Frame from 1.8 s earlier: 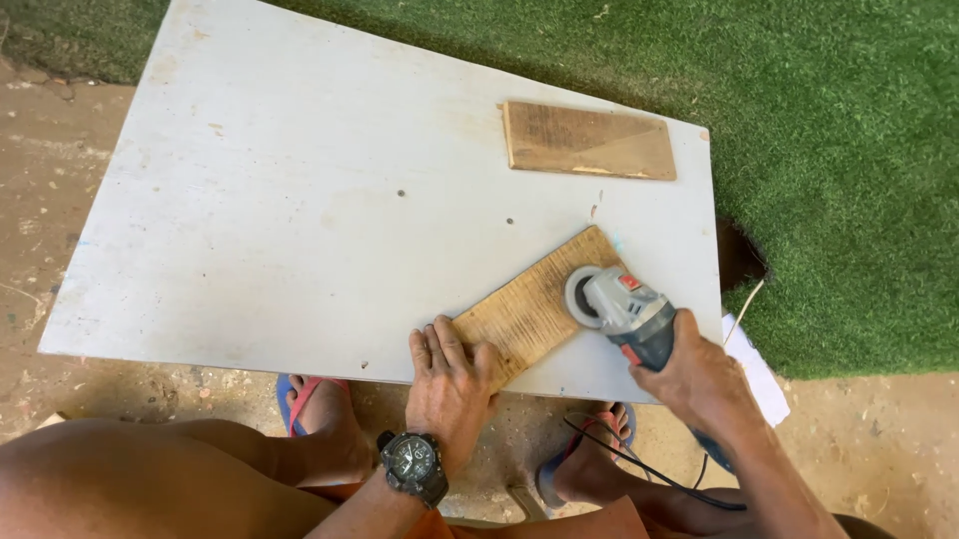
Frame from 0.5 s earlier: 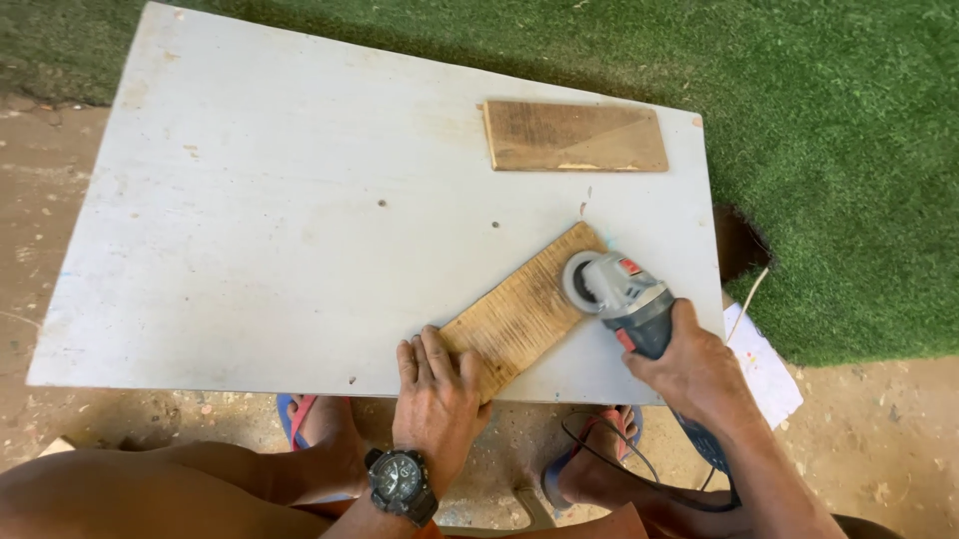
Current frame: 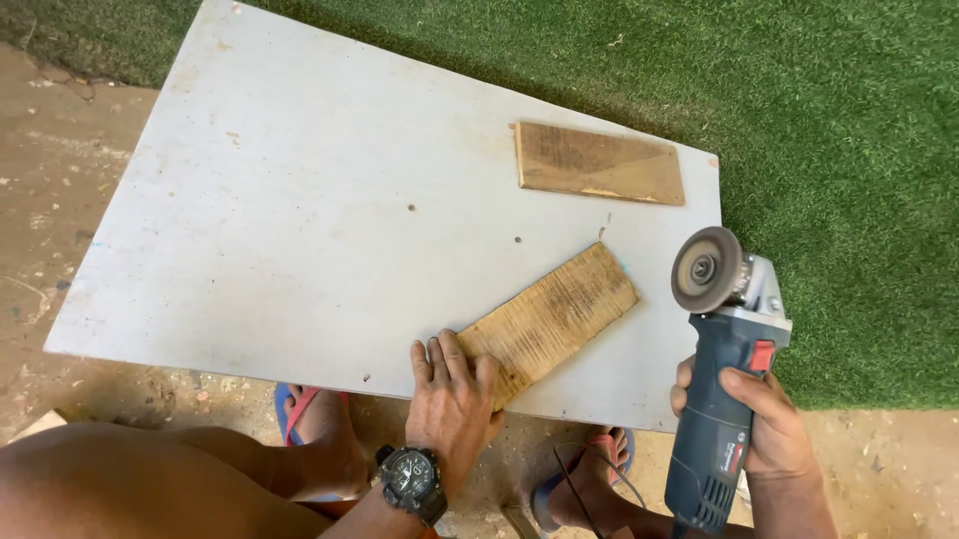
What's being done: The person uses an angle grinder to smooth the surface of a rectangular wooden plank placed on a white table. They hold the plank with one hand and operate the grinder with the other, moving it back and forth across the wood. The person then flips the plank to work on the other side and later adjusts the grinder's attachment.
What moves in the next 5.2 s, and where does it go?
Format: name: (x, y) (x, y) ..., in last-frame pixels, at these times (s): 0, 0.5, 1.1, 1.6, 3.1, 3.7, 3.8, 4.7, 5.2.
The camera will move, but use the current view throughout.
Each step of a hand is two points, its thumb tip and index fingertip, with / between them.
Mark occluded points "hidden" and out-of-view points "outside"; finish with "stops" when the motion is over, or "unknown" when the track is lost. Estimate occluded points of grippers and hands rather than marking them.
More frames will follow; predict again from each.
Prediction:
blue and silver angle grinder: (728, 367) (677, 366) (664, 323) (658, 318) (613, 305) (609, 305) (637, 292) (653, 296) (669, 334)
left hand: (504, 415)/(477, 373) (505, 416)/(477, 369) (495, 404)/(480, 371) (498, 412)/(482, 370) (494, 392)/(485, 377) (495, 388)/(484, 380) (493, 389)/(484, 380) (491, 394)/(483, 376) (501, 410)/(482, 376)
right hand: (727, 377)/(698, 347) (648, 389)/(675, 349) (644, 363)/(690, 332) (640, 355)/(685, 324) (598, 346)/(640, 311) (597, 348)/(636, 310) (622, 333)/(662, 298) (635, 332)/(678, 306) (649, 374)/(691, 341)

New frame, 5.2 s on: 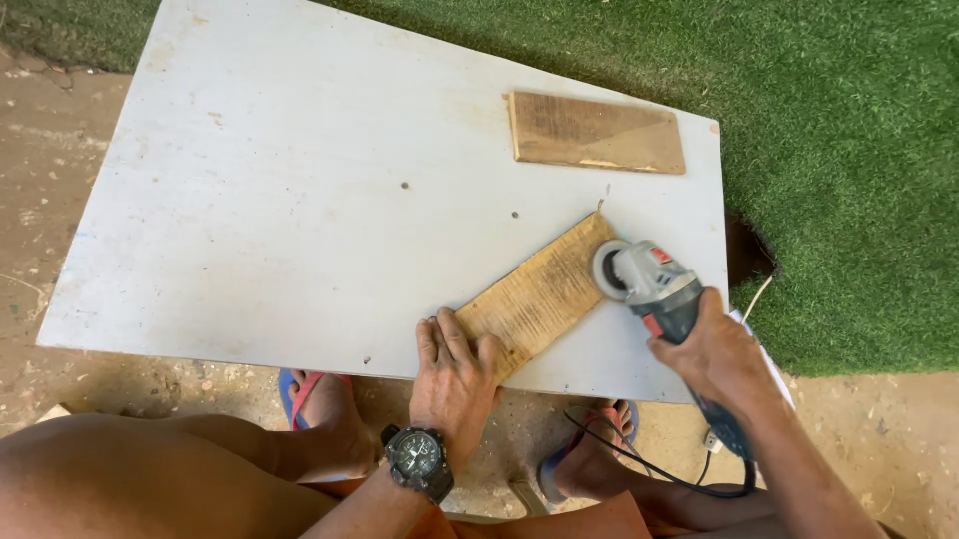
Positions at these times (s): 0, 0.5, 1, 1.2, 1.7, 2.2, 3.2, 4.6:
blue and silver angle grinder: (667, 305) (634, 356) (687, 309) (659, 332) (677, 291) (633, 273) (600, 295) (688, 289)
left hand: (499, 389)/(478, 355) (494, 394)/(471, 350) (493, 394)/(471, 334) (491, 396)/(470, 334) (496, 396)/(472, 340) (500, 397)/(470, 348) (484, 372)/(471, 362) (502, 397)/(474, 353)
right hand: (647, 346)/(689, 311) (615, 386)/(662, 360) (667, 343)/(713, 323) (642, 368)/(684, 338) (660, 331)/(704, 297) (618, 313)/(658, 279) (586, 340)/(628, 296) (669, 322)/(717, 302)

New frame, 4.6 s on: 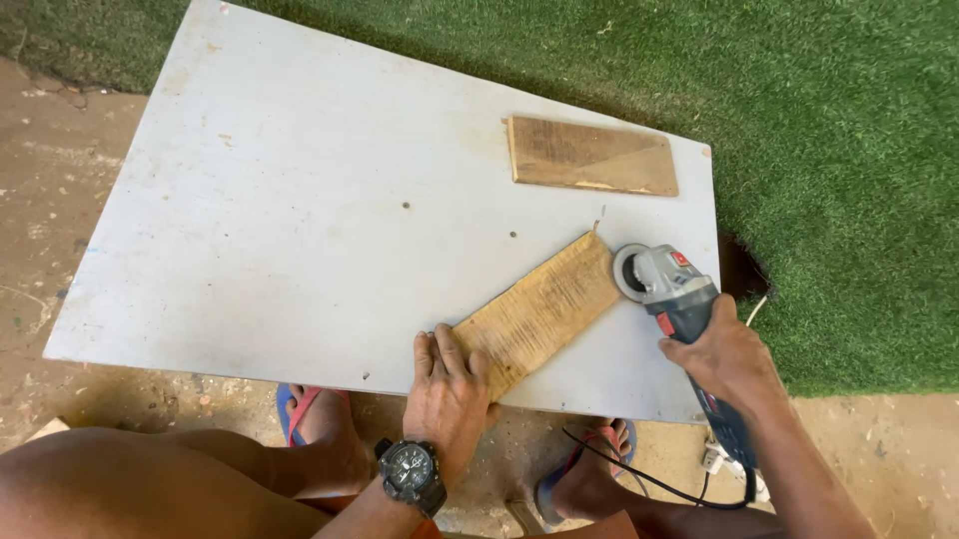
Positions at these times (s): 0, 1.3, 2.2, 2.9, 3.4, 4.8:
blue and silver angle grinder: (680, 308) (733, 350) (704, 369) (631, 365) (599, 392) (639, 336)
rectangular wooden plank: (536, 317) (536, 320) (474, 281) (508, 284) (531, 273) (526, 273)
left hand: (497, 414)/(469, 370) (482, 417)/(468, 357) (412, 309)/(427, 318) (452, 345)/(452, 302) (441, 339)/(469, 290) (447, 342)/(472, 294)
right hand: (662, 340)/(709, 321) (716, 340)/(712, 326) (712, 377)/(672, 349) (602, 390)/(636, 349) (577, 435)/(633, 384) (609, 369)/(669, 348)

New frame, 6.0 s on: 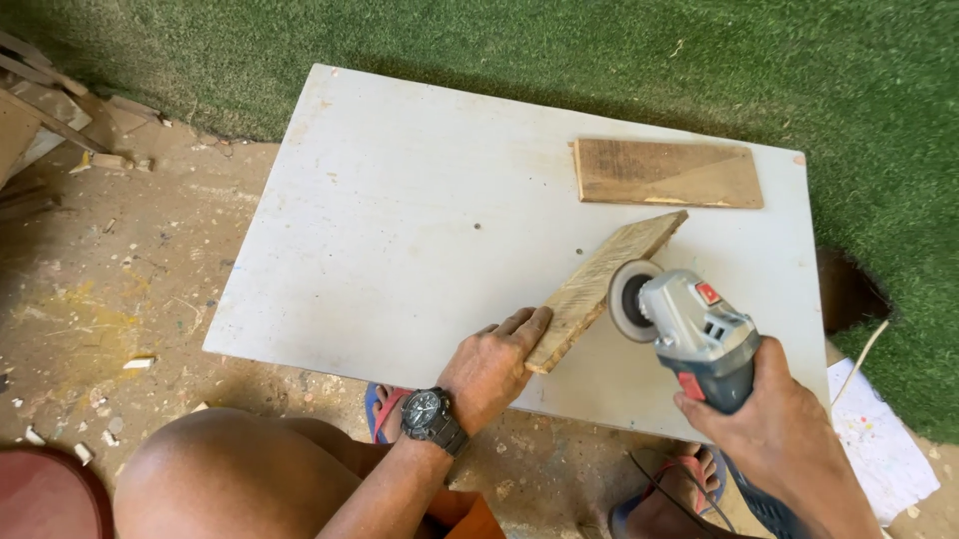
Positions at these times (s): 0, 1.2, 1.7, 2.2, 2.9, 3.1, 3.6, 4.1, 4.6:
blue and silver angle grinder: (707, 361) (743, 338) (737, 356) (693, 368) (692, 365) (710, 343) (762, 358) (723, 353) (671, 379)
rectangular wooden plank: (598, 284) (560, 314) (550, 326) (556, 326) (559, 320) (559, 318) (568, 315) (574, 329) (588, 320)
left hand: (517, 352)/(544, 305) (487, 378)/(512, 330) (456, 374)/(499, 331) (471, 382)/(508, 331) (478, 377)/(510, 328) (460, 379)/(509, 329) (493, 368)/(515, 329) (500, 380)/(532, 334) (507, 379)/(538, 336)
right hand: (679, 400)/(745, 373) (710, 358)/(759, 346) (706, 379)/(757, 366) (671, 407)/(727, 377) (671, 405)/(726, 377) (682, 377)/(731, 345) (725, 360)/(754, 336) (692, 381)/(746, 358) (651, 426)/(709, 394)

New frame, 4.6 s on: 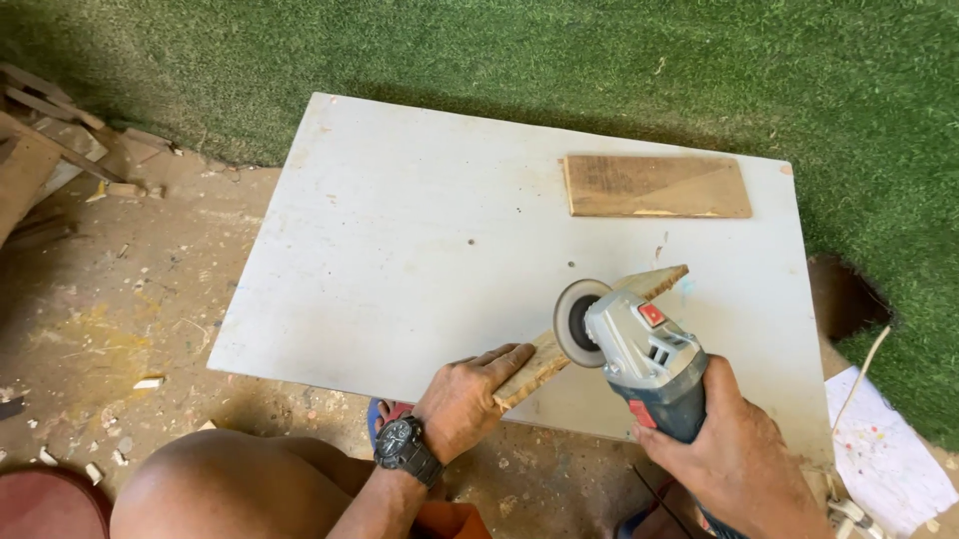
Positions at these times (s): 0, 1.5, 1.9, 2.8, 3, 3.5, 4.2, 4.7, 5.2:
blue and silver angle grinder: (659, 386) (720, 357) (737, 352) (748, 376) (741, 375) (739, 361) (682, 382) (658, 399) (652, 400)
rectangular wooden plank: (577, 329) (575, 323) (575, 332) (527, 305) stops
left hand: (501, 388)/(531, 347) (510, 379)/(527, 339) (505, 382)/(521, 336) (455, 393)/(490, 339) (454, 393)/(489, 340) (672, 496)/(655, 452) (685, 509)/(620, 431) (677, 523)/(613, 450) (677, 524)/(607, 454)
right hand: (640, 432)/(697, 400) (685, 387)/(740, 362) (702, 360)/(740, 343) (758, 355)/(721, 354) (746, 355)/(716, 355) (793, 358)/(705, 354) (680, 386)/(651, 377) (647, 413)/(624, 388) (639, 412)/(617, 389)

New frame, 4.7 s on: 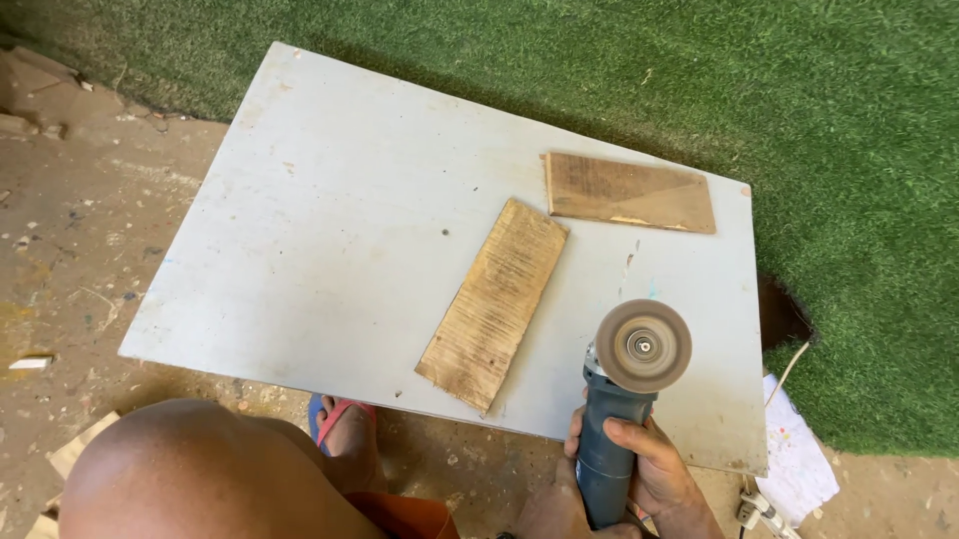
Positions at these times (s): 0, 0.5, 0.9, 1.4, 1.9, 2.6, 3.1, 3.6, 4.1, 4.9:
blue and silver angle grinder: (619, 407) (613, 408) (611, 404) (608, 403) (606, 404) (604, 403) (603, 403) (602, 403) (599, 400) (601, 412)
left hand: (631, 532)/(569, 455) (629, 532)/(561, 458) (629, 532)/(559, 460) (628, 530)/(558, 461) (626, 531)/(554, 457) (625, 530)/(558, 468) (625, 530)/(554, 454) (625, 534)/(553, 458) (627, 532)/(555, 463) (576, 338)/(570, 339)
right hand: (611, 423)/(587, 394) (604, 422)/(580, 396) (601, 420)/(577, 397) (600, 418)/(576, 397) (598, 420)/(574, 399) (596, 418)/(573, 398) (594, 419)/(571, 398) (592, 419)/(569, 401) stops

